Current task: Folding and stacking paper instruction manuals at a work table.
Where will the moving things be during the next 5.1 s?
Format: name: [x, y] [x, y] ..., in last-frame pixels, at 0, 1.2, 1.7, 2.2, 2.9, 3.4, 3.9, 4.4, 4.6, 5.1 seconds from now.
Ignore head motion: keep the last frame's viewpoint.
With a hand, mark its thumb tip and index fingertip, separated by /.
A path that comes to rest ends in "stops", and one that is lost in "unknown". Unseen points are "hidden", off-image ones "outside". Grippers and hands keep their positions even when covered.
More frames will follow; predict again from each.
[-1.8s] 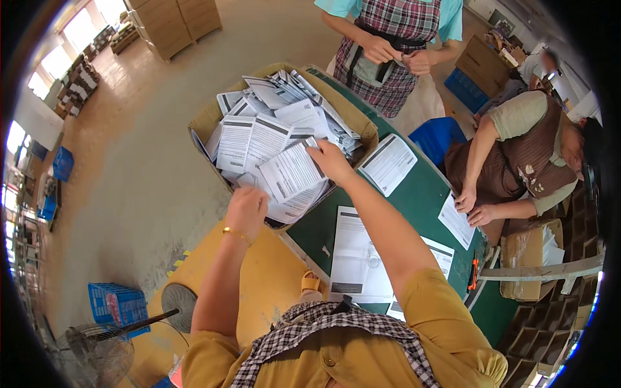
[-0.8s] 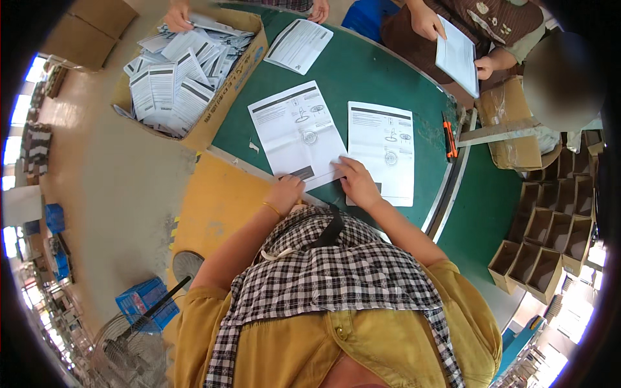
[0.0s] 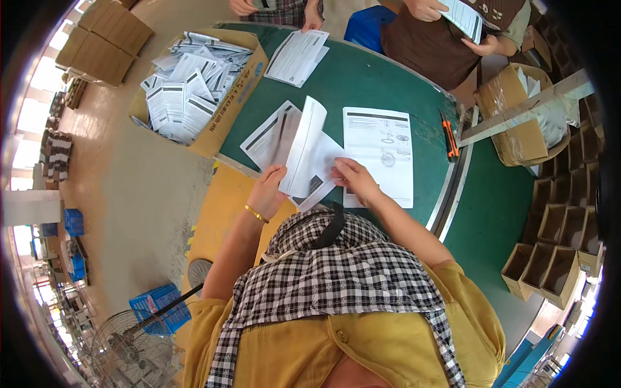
white paper instruction manual: [305, 147] [318, 184] [315, 187] [316, 173] [196, 113] stops
white paper instruction manual: [272, 141] [272, 141] [272, 141] [272, 141] [291, 151] [285, 156] [284, 146] [290, 150] [298, 157] [298, 179]
left hand: [282, 168]/[289, 169] [273, 166]/[279, 164] [276, 150]/[286, 140] [297, 164]/[292, 170] [232, 149]/[228, 146] [290, 193]/[288, 183] [262, 158]/[264, 156] [266, 159]/[270, 151] [265, 162]/[270, 156] [258, 166]/[264, 162]
right hand: [337, 165]/[333, 165] [361, 153]/[347, 158] [340, 157]/[327, 155] [332, 129]/[336, 132] [341, 160]/[349, 150] [330, 147]/[328, 147] [313, 144]/[310, 138] [321, 146]/[317, 145] [333, 141]/[323, 138] [329, 160]/[318, 160]

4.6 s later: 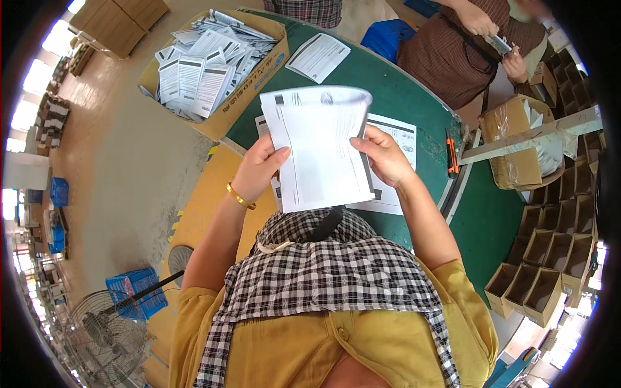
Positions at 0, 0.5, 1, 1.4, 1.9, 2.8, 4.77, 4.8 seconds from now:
white paper instruction manual: [318, 148] [315, 170] [334, 167] [298, 130] [203, 84] stops
white paper instruction manual: [294, 130] [294, 130] [294, 130] [294, 130] [298, 150] [301, 149] [316, 161] [307, 146]
left hand: [282, 149]/[288, 144] [277, 151]/[283, 149] [309, 158]/[306, 159] [256, 128]/[258, 129] [295, 202]/[300, 186] [278, 153]/[286, 154] [281, 153]/[278, 161] [273, 150]/[271, 156]
right hand: [354, 139]/[344, 134] [348, 157]/[337, 155] [357, 138]/[355, 140] [350, 126]/[352, 129] [330, 191]/[321, 179] [325, 152]/[322, 153] [362, 129]/[364, 138] [364, 126]/[366, 136]

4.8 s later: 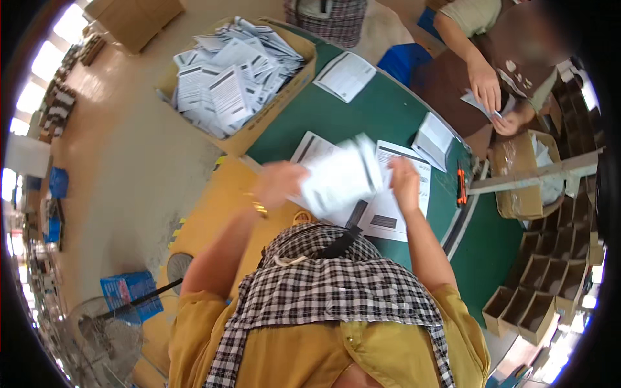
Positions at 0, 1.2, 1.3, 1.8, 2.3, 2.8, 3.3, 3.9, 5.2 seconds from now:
white paper instruction manual: [340, 177] [244, 100] [244, 100] [244, 100] [244, 100] [244, 100] [244, 100] [244, 100] hidden
white paper instruction manual: [315, 155] [324, 169] [326, 175] [342, 180] [347, 184] [347, 224] [349, 212] [339, 177] [246, 99]
left hand: [305, 177]/[301, 181] [316, 189]/[319, 181] [314, 194]/[322, 181] [307, 180]/[308, 174] [316, 189]/[321, 184] [312, 199]/[316, 201] [353, 185]/[356, 179] [315, 168]/[316, 168] [368, 203]/[362, 187]
right hand: [393, 161]/[392, 169] [367, 176]/[360, 173] [360, 179]/[351, 173] [375, 177]/[373, 175] [377, 178]/[375, 175] [393, 199]/[380, 201] [374, 191]/[367, 178] [373, 149]/[378, 152] [416, 224]/[422, 213]

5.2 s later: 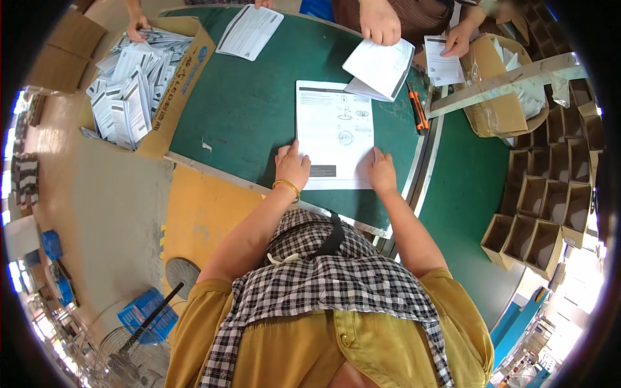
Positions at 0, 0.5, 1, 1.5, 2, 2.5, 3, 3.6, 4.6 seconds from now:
bunch of printed instruction sheets: [335, 135] [339, 133] [273, 141] [213, 133] [196, 108] [234, 146] [234, 120] stops
left hand: [304, 157]/[293, 142] [314, 153]/[308, 143] [221, 150]/[229, 137] [205, 148]/[207, 135] [194, 126]/[196, 116] [220, 169]/[226, 161] [219, 147]/[213, 154] stops
right hand: [371, 163]/[376, 148] [372, 164]/[376, 148] [325, 136]/[313, 123] [260, 127]/[256, 118] [256, 105]/[249, 93] [287, 150]/[275, 145] [278, 132]/[288, 123] [280, 125]/[278, 115] [256, 131]/[245, 118]

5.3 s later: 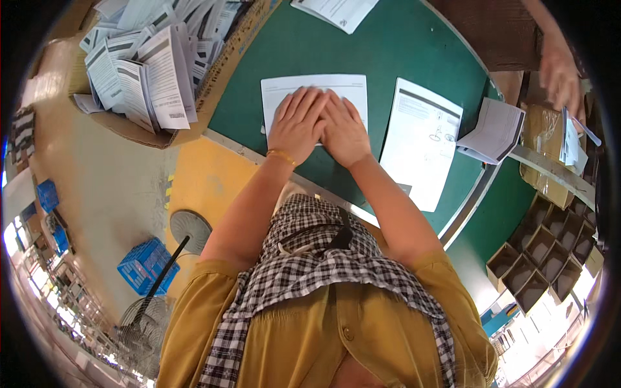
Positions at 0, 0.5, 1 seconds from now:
bunch of printed instruction sheets: [314, 109] [310, 106] [336, 139]
left hand: [318, 118]/[320, 95] [287, 146]/[301, 130] [278, 163]/[282, 124]
right hand: [325, 123]/[323, 100] [326, 139]/[324, 118] [377, 149]/[363, 141]

